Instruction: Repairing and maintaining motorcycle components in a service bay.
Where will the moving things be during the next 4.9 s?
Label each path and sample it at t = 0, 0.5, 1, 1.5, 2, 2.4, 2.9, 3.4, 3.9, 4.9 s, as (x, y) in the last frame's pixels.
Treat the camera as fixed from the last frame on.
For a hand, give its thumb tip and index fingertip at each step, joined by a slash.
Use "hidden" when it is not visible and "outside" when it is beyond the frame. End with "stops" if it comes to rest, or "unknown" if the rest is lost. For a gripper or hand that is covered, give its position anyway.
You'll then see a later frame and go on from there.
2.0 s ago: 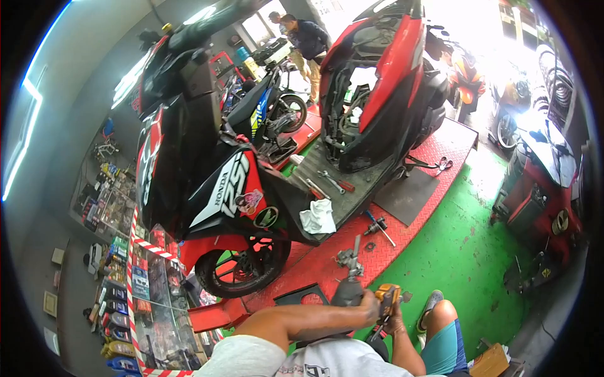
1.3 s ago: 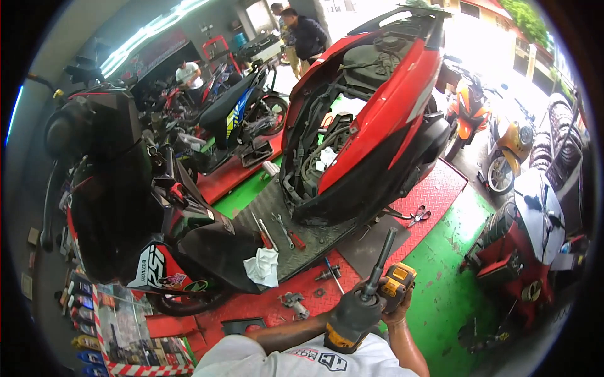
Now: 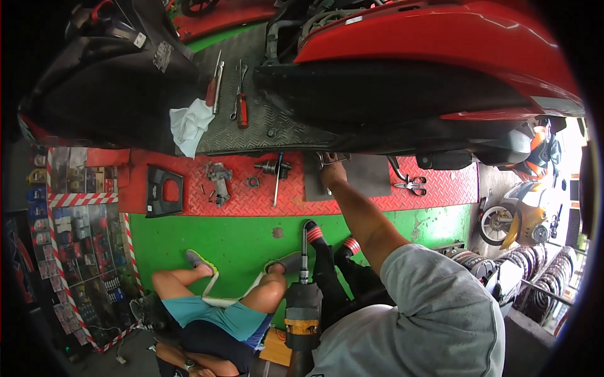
yellow and grey cordless impact wrench: (303, 313) (320, 282) (360, 246) (368, 236) (385, 219) (369, 214) (362, 207) (366, 190) (369, 192) (323, 188)
left hand: (284, 293)/(276, 283) (308, 281)/(306, 271) (343, 241)/(343, 230) (347, 229)/(350, 215) (374, 218)/(377, 207) (357, 212)/(354, 205) (365, 215)/(357, 212) (362, 203)/(359, 195) (372, 209)/(361, 195) (373, 213)/(371, 200)
right hand: (320, 171)/(322, 154) (360, 212)/(338, 217) (384, 195)/(376, 201) (392, 192)/(382, 194) (402, 178)/(393, 180) (388, 176)/(377, 179) (373, 170)/(360, 170) (381, 152)/(367, 153) (386, 144)/(360, 150) (367, 122)/(364, 120)

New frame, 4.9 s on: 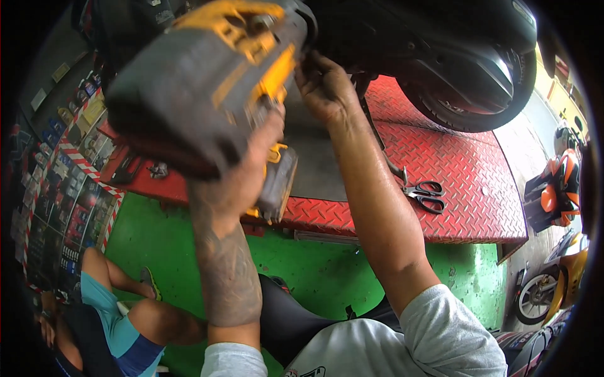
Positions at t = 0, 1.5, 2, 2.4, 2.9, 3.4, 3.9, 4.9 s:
yellow and grey cordless impact wrench: (215, 90) (245, 39) (231, 135) (322, 25) outside (290, 126) (356, 42) (400, 22)
left hand: (270, 101)/(268, 75) (299, 66)/(291, 60) (294, 165)/(286, 154) (371, 75)/(364, 80) (388, 48)/(381, 38) (380, 34)/(363, 39) (402, 113)/(394, 110) (374, 74)/(374, 42)
right hand: (315, 54)/(309, 51) (314, 8)/(294, 9) (318, 29)/(276, 45) outside outside outside (435, 14)/outside (462, 19)/outside

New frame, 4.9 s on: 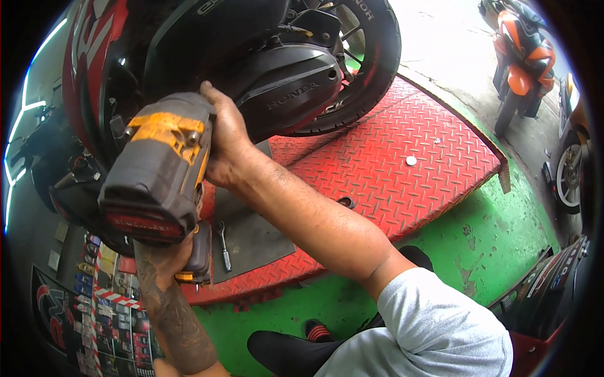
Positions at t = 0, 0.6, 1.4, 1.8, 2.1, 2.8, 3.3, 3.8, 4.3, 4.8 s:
yellow and grey cordless impact wrench: (162, 168) (211, 193) (222, 107) (298, 106) (284, 137) (382, 159) (421, 126) (403, 140) (400, 202) (357, 222)
left hand: (184, 205)/(171, 184) (233, 234)/(220, 206) (233, 153)/(213, 115) (308, 167)/(285, 101) (313, 196)/(284, 136) (365, 194)/(351, 157) (356, 195)/(328, 153) (394, 171)/(357, 124) (385, 232)/(336, 173) (324, 233)/(322, 192)
right hand: (208, 80)/(173, 102) (238, 89)/(206, 97) (274, 36)/(222, 49) (307, 54)/(264, 55) (297, 57)/(253, 64) (372, 129)/(353, 94) (369, 126)/(343, 106) (388, 110)/(355, 93) (390, 118)/(350, 111) (450, 169)/(446, 171)

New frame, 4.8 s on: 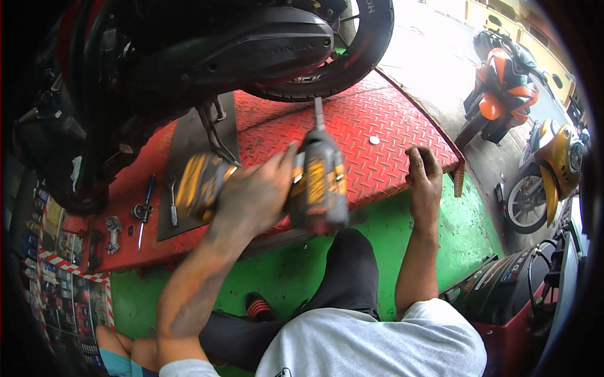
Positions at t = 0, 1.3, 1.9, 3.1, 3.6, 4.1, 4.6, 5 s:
yellow and grey cordless impact wrench: (316, 184) (326, 134) (326, 134) (326, 134) (326, 134) hidden hidden hidden
black-handled scissors: hidden (268, 204) (155, 216) (158, 219) (158, 219) hidden hidden hidden
left hand: (282, 191)/(286, 149) (307, 250)/(302, 239) (177, 240)/(176, 226) (95, 284)/(98, 280) (97, 326)/(100, 323) (96, 314)/(100, 312) (96, 326)/(99, 327) (78, 307)/(83, 308)
right hand: (414, 150)/(408, 153) (301, 161)/(305, 139) (190, 200)/(190, 193) (223, 234)/(229, 225) (198, 231)/(209, 226) (186, 290)/(197, 294) (104, 288)/(115, 293) (77, 264)/(83, 262)

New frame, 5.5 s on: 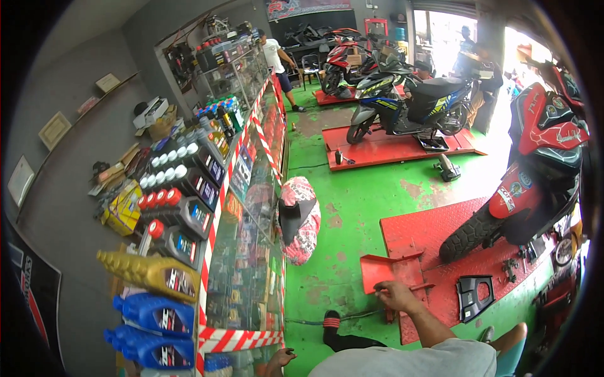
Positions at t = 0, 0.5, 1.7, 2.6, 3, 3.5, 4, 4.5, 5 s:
left hand: (297, 355)/(291, 351) (272, 298)/(269, 297) (298, 182)/(294, 187) (291, 105)/(287, 110) (286, 110)/(283, 115) (315, 89)/(313, 92) (358, 80)/(358, 83) (388, 84)/(388, 87) (398, 88)/(396, 91)
right hand: (377, 295)/(376, 286) (350, 259)/(355, 258) (383, 154)/(383, 156) (334, 144)/(334, 149) (330, 119)/(331, 124) (342, 107)/(342, 111) (348, 107)/(346, 110) (389, 90)/(390, 92) (398, 93)/(398, 96)

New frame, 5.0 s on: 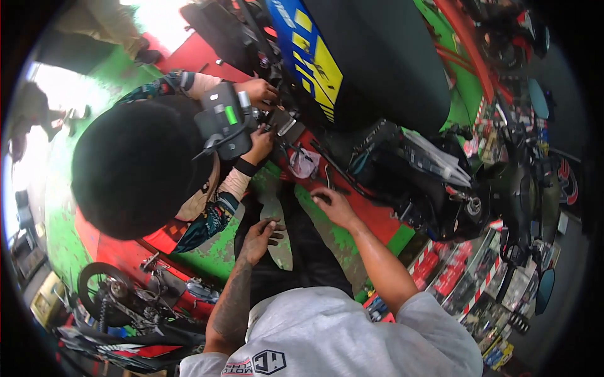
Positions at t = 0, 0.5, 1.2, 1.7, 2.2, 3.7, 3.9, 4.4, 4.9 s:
dark metal pulley holder tool: (326, 179) (326, 179) (326, 179) (313, 178) (324, 190) hidden (366, 271) (405, 254) (407, 270)
left hand: (274, 223)/(280, 222) (275, 223)/(277, 224) (286, 223)/(286, 236) (272, 245)/(273, 245) (291, 259)/(290, 257) (359, 274)/(359, 268) (363, 272)/(362, 265) (397, 258)/(397, 256) (407, 265)/(407, 263)
right hand: (315, 201)/(315, 195) (322, 214)/(322, 213) (325, 215)/(326, 214) (316, 181)/(320, 178) (316, 193)/(317, 188) (338, 321)/(335, 318) (359, 314)/(355, 312) (381, 322)/(381, 319) (377, 316)/(377, 316)

